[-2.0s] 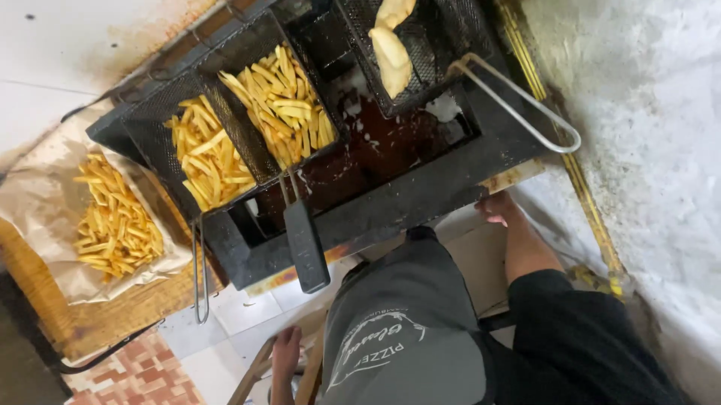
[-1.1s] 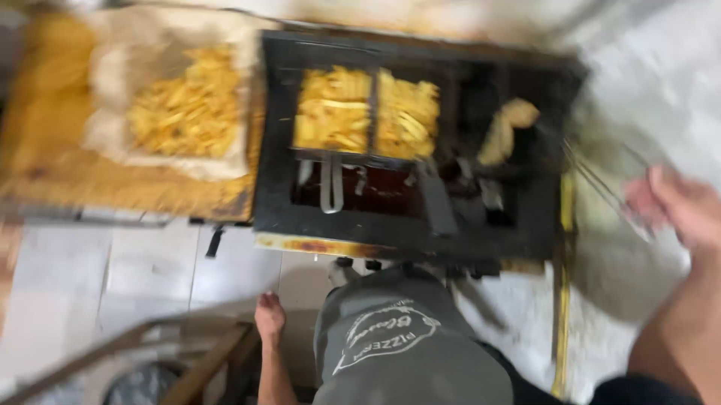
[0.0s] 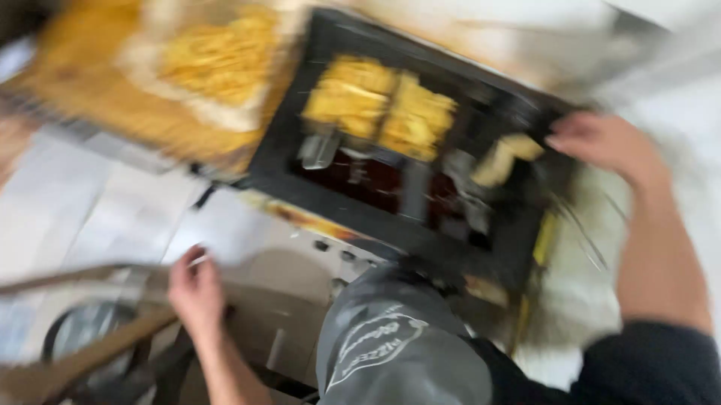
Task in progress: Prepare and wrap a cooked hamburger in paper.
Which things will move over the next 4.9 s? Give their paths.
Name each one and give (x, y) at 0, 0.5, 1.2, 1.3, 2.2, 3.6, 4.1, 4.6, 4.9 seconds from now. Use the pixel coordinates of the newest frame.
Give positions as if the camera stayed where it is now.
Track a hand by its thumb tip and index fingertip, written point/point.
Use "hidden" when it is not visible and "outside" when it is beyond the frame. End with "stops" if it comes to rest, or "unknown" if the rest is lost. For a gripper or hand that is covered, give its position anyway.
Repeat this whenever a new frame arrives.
empanada with crimped edge: (492, 166) (482, 147) (489, 159) (498, 156) (267, 307) (281, 302) (232, 314) (120, 391) outside
pale empanada: (523, 146) (523, 146) (523, 146) (523, 146) (523, 146) hidden hidden outside outside
left hand: (213, 256)/(206, 242) (235, 275)/(223, 263) (271, 276)/(262, 262) (290, 274)/(281, 259) (200, 330)/(241, 290) (275, 295)/(266, 284) (188, 321)/(207, 306) outside outside
right hand: (561, 149)/(568, 134) (488, 154)/(490, 136) (501, 161)/(494, 149) (515, 155)/(507, 142) (387, 306)/(376, 283) unknown

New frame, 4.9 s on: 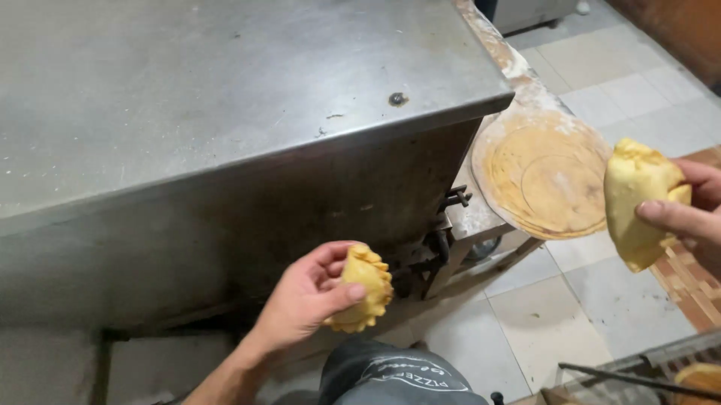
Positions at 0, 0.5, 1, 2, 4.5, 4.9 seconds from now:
empanada with crimped edge: (360, 288) (177, 11) outside outside hidden hidden
pale empanada: (642, 202) (492, 60) outside outside hidden hidden
left hand: (362, 299)/(364, 256) outside outside outside outside outside

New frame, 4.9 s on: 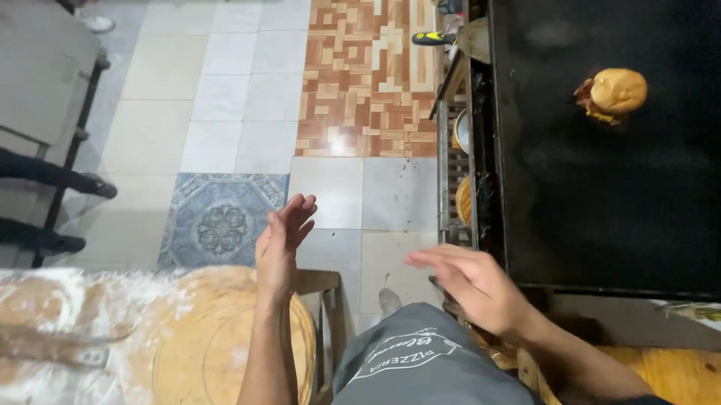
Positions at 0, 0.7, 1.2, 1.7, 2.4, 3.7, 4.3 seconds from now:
left hand: (270, 215)/(300, 199) outside outside outside outside outside outside
right hand: (439, 264)/(410, 255) (525, 48)/(529, 32) (460, 57)/(474, 50) outside outside outside outside

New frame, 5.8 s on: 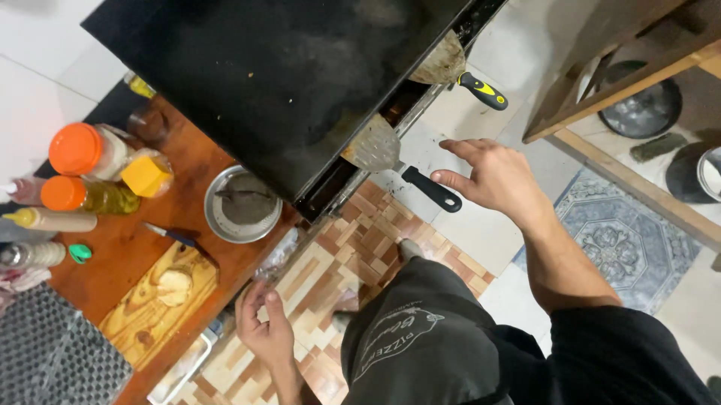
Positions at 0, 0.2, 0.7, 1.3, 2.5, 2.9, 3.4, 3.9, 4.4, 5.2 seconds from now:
black-handled metal spatula: (392, 161) (392, 161) (478, 79) outside hidden (318, 122) (170, 312) (171, 319) (167, 321) (176, 313)
hamburger: hidden hidden hidden outside hidden (238, 113) (118, 312) (128, 321) (136, 318) (151, 305)
left hand: (271, 299)/(262, 290) (292, 293)/(281, 282) (310, 262)/(302, 256) (349, 241)/(336, 243) (268, 312)/(252, 314) (209, 290)/(153, 290) (165, 328)/(101, 329) (140, 336)/(106, 333) (154, 326)/(120, 321) (189, 312)/(143, 298)
right hand: (436, 183)/(451, 148) (427, 191)/(444, 140) (535, 117)/(527, 96) outside unknown

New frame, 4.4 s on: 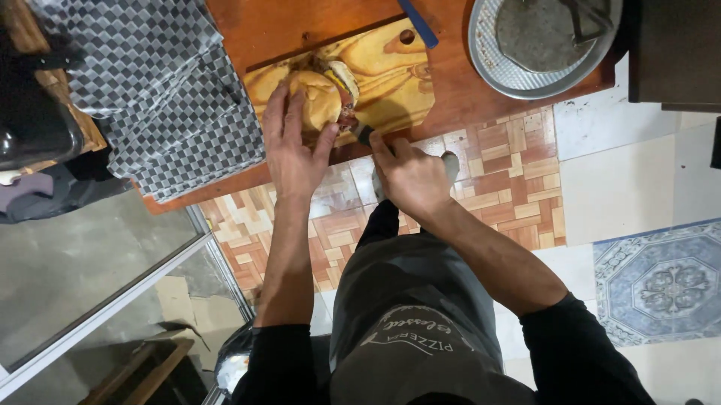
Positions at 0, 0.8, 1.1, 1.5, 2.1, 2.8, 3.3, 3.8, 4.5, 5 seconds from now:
black-handled metal spatula: (359, 129) (373, 125) (372, 127) (370, 127) (371, 128) (370, 129) (273, 113) (275, 137) (358, 151) (367, 139)
hamburger: (319, 98) (333, 87) (333, 91) (332, 91) (332, 91) (327, 88) (250, 113) (256, 124) (323, 95) (337, 92)
left hand: (337, 124)/(301, 91) (358, 121)/(327, 70) (358, 117)/(326, 74) (354, 119)/(325, 77) (357, 117)/(325, 76) (351, 112)/(298, 64) (213, 103)/(231, 71) (218, 120)/(223, 82) (314, 88)/(284, 62) (362, 124)/(328, 75)
right hand: (384, 160)/(379, 128) (389, 149)/(392, 123) (387, 152)/(390, 127) (388, 154)/(389, 129) (390, 155)/(390, 130) (389, 159)/(381, 143) (338, 207)/(329, 164) (330, 215)/(329, 185) (377, 183)/(368, 157) (384, 167)/(374, 151)

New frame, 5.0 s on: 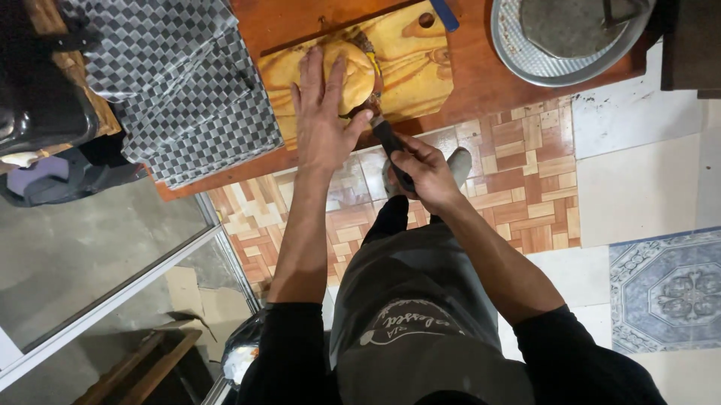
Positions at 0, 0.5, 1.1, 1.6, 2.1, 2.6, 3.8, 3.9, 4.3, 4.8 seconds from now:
black-handled metal spatula: (380, 125) (384, 128) (383, 128) (379, 122) (392, 128) (499, 155) (421, 66) (448, 108) outside outside
left hand: (375, 110)/(342, 59) (368, 119)/(351, 63) (370, 117)/(352, 66) (366, 114)/(349, 62) (371, 110)/(350, 63) (370, 55)/(344, 9) (363, 90)/(341, 56) (362, 91)/(340, 58) (341, 112)/(324, 81) (486, 148)/(457, 111)
right hand: (397, 154)/(386, 138) (402, 156)/(392, 138) (402, 157)/(393, 136) (401, 156)/(391, 135) (427, 180)/(415, 161) (544, 226)/(535, 198) (459, 136)/(449, 104) (494, 168)/(478, 140) outside outside

